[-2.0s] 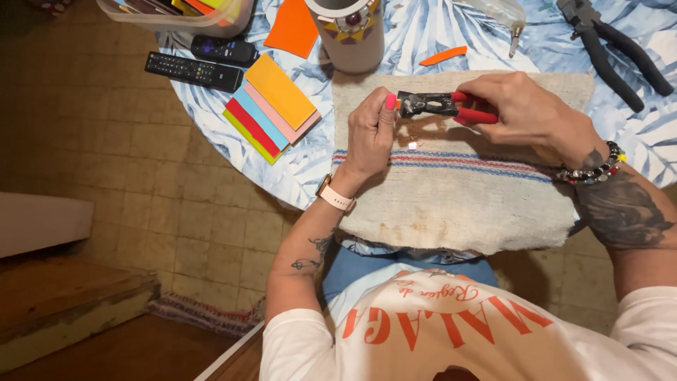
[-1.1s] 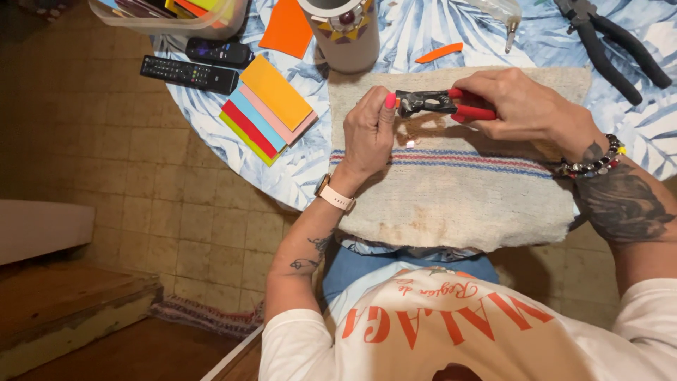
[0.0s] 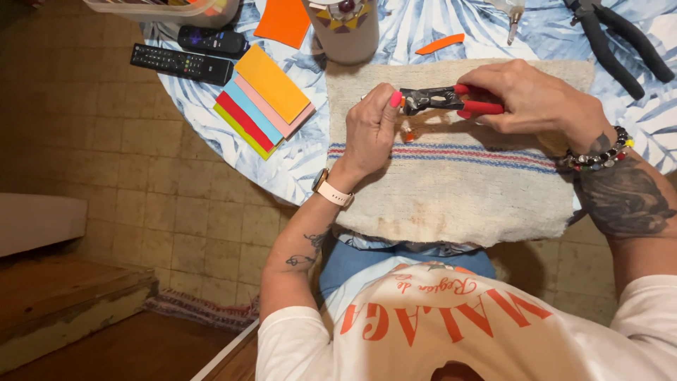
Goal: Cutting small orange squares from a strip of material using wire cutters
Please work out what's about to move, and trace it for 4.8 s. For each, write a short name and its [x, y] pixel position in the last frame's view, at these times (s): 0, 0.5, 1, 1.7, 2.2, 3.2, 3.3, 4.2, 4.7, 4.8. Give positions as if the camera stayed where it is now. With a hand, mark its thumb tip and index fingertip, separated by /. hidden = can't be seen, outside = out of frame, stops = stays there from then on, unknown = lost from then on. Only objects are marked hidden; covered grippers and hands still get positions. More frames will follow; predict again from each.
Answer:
red-handled wire cutters: [450, 98] [450, 99] [448, 100] [464, 71] [456, 70] [458, 64] [454, 69] [440, 89] [443, 94] [449, 86]
small orange square piece: [403, 102] [401, 103] [401, 103] [396, 100] [393, 98] [410, 105] [415, 106] [426, 103] [417, 102] [415, 102]
left hand: [394, 98]/[389, 116] [392, 99]/[389, 117] [392, 99]/[389, 118] [400, 96]/[387, 111] [389, 92]/[399, 88] [409, 108]/[415, 101] [413, 109]/[417, 102] [420, 113]/[428, 103] [401, 114]/[405, 126] [399, 100]/[386, 124]
right hand: [478, 118]/[461, 93] [477, 120]/[458, 91] [475, 121]/[458, 93] [461, 99]/[463, 88] [450, 99]/[453, 92] [448, 105]/[447, 85] [447, 109]/[445, 87] [422, 118]/[442, 79] [437, 110]/[446, 83] [459, 101]/[454, 80]

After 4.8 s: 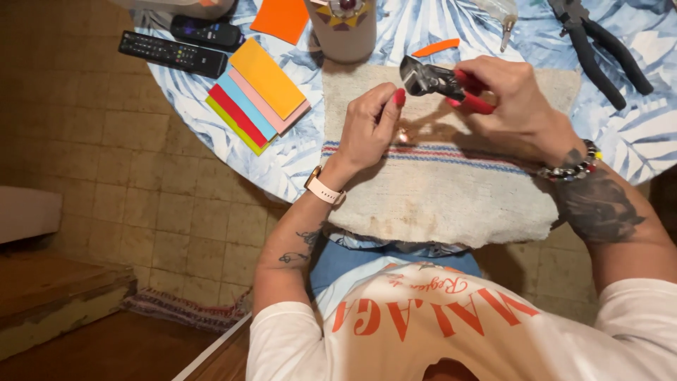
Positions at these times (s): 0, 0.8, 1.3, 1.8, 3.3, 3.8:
red-handled wire cutters: [446, 85] [446, 94] [447, 94] [449, 95] stops
small orange square piece: [415, 98] [401, 95] [401, 94] [403, 97] stops
right hand: [456, 100]/[452, 79] [474, 113]/[456, 84] [472, 113]/[460, 90] [471, 117]/[458, 87] [471, 118]/[461, 101] [474, 120]/[462, 100]

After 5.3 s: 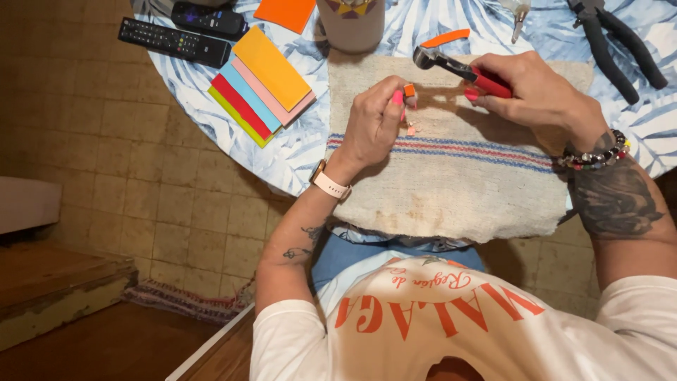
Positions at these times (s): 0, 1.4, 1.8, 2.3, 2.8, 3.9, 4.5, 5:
red-handled wire cutters: [462, 71] [464, 76] [460, 58] [460, 51] [453, 55] [457, 57] [460, 52] [462, 73]
small orange square piece: [410, 131] [410, 131] [410, 131] [410, 131] [410, 131] [412, 129] [412, 92] [428, 100]
left hand: [398, 92]/[413, 107] [408, 97]/[399, 110] [409, 92]/[418, 81] [398, 94]/[410, 75] [404, 89]/[406, 76] [411, 127]/[409, 122] [408, 96]/[411, 86] [421, 101]/[416, 96]
right hand: [472, 98]/[473, 81] [455, 105]/[442, 86] [443, 97]/[441, 86] [443, 94]/[441, 84] [440, 100]/[440, 89] [445, 98]/[441, 87] [444, 93]/[445, 88] [437, 110]/[446, 90]

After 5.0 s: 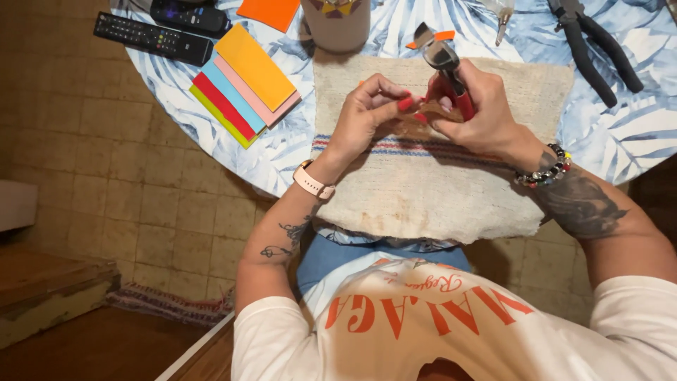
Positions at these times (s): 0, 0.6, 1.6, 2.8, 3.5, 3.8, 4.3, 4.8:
red-handled wire cutters: [450, 74] [445, 74] [439, 83] [435, 88] [436, 89] [444, 94] stops
small orange square piece: [416, 102] [416, 96] hidden [391, 84] [394, 87] [397, 94] [402, 96] [407, 95]
left hand: [409, 103]/[404, 97] [408, 98]/[414, 93] [412, 106]/[412, 121] [382, 83]/[379, 103] [385, 84]/[384, 102] [389, 90]/[384, 112] [396, 92]/[388, 112] [401, 91]/[392, 112]
right hand: [424, 111]/[433, 91] [423, 101]/[432, 81] [420, 108]/[427, 77] [459, 110]/[447, 79] [455, 111]/[449, 85] [467, 113]/[456, 94] [473, 116]/[461, 98] [473, 115]/[464, 103]

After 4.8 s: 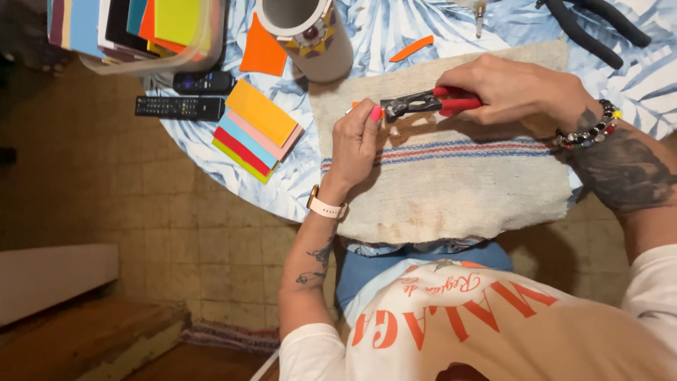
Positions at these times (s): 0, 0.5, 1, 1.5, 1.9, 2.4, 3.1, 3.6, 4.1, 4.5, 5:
red-handled wire cutters: [429, 102] [428, 100] [429, 80] [422, 83] [420, 83] [412, 97] [410, 103] [428, 89] [427, 99] stops
small orange square piece: [382, 112] [378, 110] [373, 104] [382, 100] [404, 102] [403, 112] [383, 113] [365, 114] [374, 116] stops
left hand: [374, 111]/[374, 129] [371, 110]/[375, 128] [361, 103]/[381, 121] [353, 110]/[397, 102] [381, 117]/[419, 109] [395, 123]/[415, 125] [395, 120]/[411, 132] [357, 110]/[365, 133] [365, 113]/[367, 133] stops
right hand: [458, 113]/[448, 103] [460, 108]/[446, 100] [448, 100]/[441, 84] [433, 109]/[430, 87] [405, 118]/[419, 81] [408, 124]/[412, 97] [406, 127]/[410, 96] [456, 102]/[440, 85] [458, 111]/[434, 88] [459, 112]/[436, 90] [458, 114]/[441, 97]

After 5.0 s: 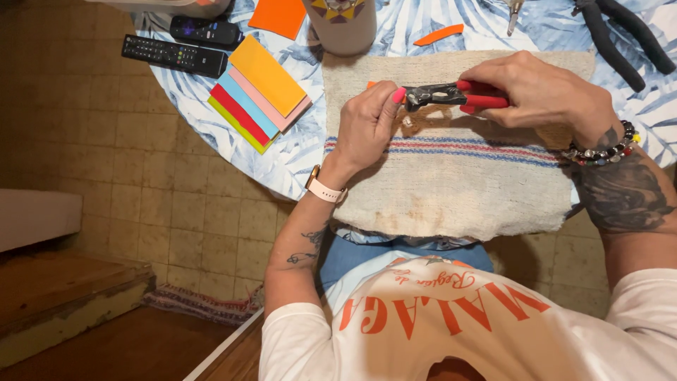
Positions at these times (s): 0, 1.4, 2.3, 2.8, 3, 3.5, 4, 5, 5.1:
right hand: [480, 111]/[466, 91] [482, 113]/[472, 100] [476, 110]/[470, 98] [481, 113]/[464, 93] [481, 116]/[463, 93] [481, 114]/[466, 95] [479, 112]/[475, 104] [481, 115]/[465, 94] [473, 115]/[470, 100]

